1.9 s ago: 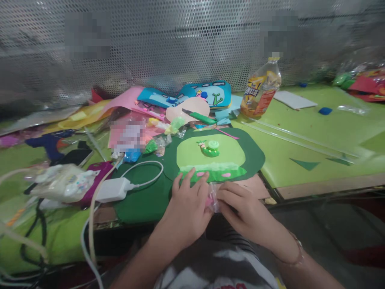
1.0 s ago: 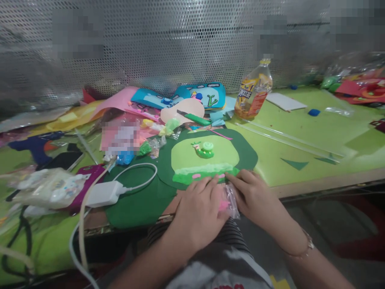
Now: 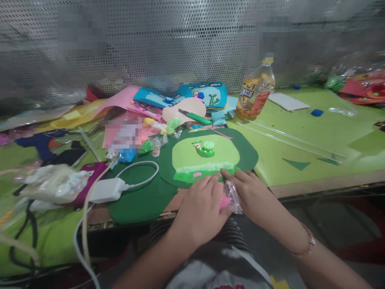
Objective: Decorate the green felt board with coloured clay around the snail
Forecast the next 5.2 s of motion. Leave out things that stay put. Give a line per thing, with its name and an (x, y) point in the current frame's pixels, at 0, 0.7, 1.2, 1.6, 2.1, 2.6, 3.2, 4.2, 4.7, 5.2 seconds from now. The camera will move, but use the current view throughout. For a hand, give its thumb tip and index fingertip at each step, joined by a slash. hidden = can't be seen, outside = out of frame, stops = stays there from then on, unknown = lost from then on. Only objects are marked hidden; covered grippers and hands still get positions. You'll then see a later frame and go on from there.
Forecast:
bag of bright pink clay: (229, 200) (215, 237) (213, 233) (212, 232) (209, 229) (188, 211) stops
left hand: (228, 205)/(222, 188) (205, 237)/(215, 232) (213, 234)/(207, 236) (213, 234)/(207, 233) (216, 232)/(206, 231) (184, 213)/(186, 203) (187, 214)/(187, 198) (185, 214)/(186, 191) (187, 215)/(186, 191) (187, 215)/(187, 195)
right hand: (232, 185)/(222, 180) (233, 244)/(223, 242) (225, 235)/(213, 242) (225, 231)/(215, 242) (225, 224)/(219, 229) (191, 175)/(189, 180) (195, 176)/(174, 174) (192, 184)/(177, 179) (193, 182)/(179, 178) (194, 177)/(174, 174)

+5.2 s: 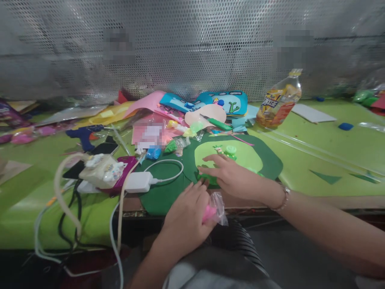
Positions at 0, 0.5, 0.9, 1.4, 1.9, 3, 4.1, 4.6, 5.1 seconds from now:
bag of bright pink clay: (214, 211) (214, 211) (213, 211) (212, 209) (215, 220) (248, 248) (238, 249) (229, 244) (200, 187)
left hand: (210, 214)/(211, 195) (208, 214)/(210, 190) (209, 213)/(209, 189) (208, 211)/(209, 184) (218, 220)/(220, 216) (245, 246)/(251, 252) (232, 243)/(240, 249) (233, 229)/(225, 236) (200, 164)/(195, 179)
right hand: (218, 178)/(199, 173) (217, 180)/(203, 177) (214, 181)/(198, 175) (224, 172)/(211, 173) (233, 244)/(219, 238) (258, 243)/(253, 243) (251, 237)/(241, 246) (240, 228)/(232, 233) (220, 168)/(226, 180)

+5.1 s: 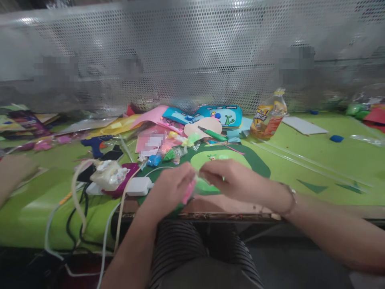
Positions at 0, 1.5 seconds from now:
left hand: (190, 170)/(186, 183) (188, 149)/(190, 143)
right hand: (205, 173)/(211, 184) (224, 146)/(221, 150)

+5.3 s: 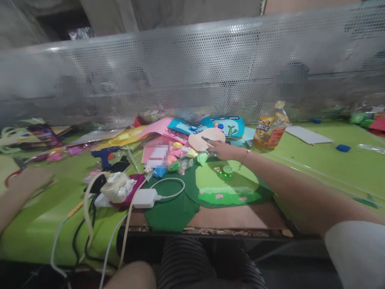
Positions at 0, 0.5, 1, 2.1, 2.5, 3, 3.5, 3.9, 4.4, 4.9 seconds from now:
bag of pale pink clay: hidden hidden hidden (205, 136) (205, 129) (215, 154) (220, 161) (219, 162) (221, 166) (221, 169)
beige oval cutout: (206, 139) (214, 130) (221, 121) (216, 129) stops

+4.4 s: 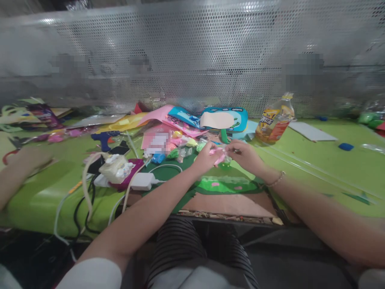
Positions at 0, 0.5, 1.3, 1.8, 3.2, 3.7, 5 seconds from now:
bag of pale pink clay: (218, 156) (219, 158) (220, 156) (220, 156) (201, 208) (201, 207) (198, 179)
left hand: (223, 150)/(218, 151) (225, 150)/(219, 153) (226, 147)/(222, 152) (224, 146)/(221, 149) (198, 206)/(204, 195) (197, 206)/(203, 197) (198, 177)/(197, 175)
right hand: (226, 153)/(226, 156) (222, 160)/(222, 168) (223, 155)/(224, 158) (225, 155)/(227, 159) (202, 179)/(200, 182) (212, 180)/(204, 183) (217, 170)/(210, 173)

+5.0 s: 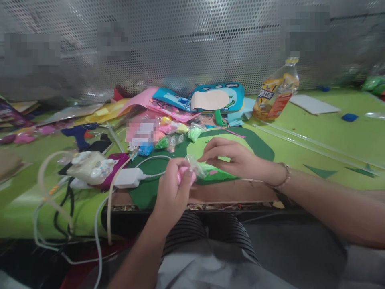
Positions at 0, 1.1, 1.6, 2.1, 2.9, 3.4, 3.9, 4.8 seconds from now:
bag of pale pink clay: (188, 171) (212, 192) (207, 188) (204, 187) (204, 187) (199, 183) (199, 183) (196, 182)
left hand: (188, 169)/(188, 167) (211, 191)/(216, 181) (204, 185)/(208, 181) (201, 185)/(204, 177) (201, 185)/(205, 180) (197, 179)/(199, 177) (195, 179)/(196, 180) (192, 179)/(194, 179)
right hand: (210, 160)/(201, 163) (219, 165)/(222, 171) (217, 171)/(218, 174) (218, 177)/(220, 177) (220, 174)/(221, 179) (217, 169)/(209, 173) (215, 173)/(208, 178) (211, 175)/(203, 179)

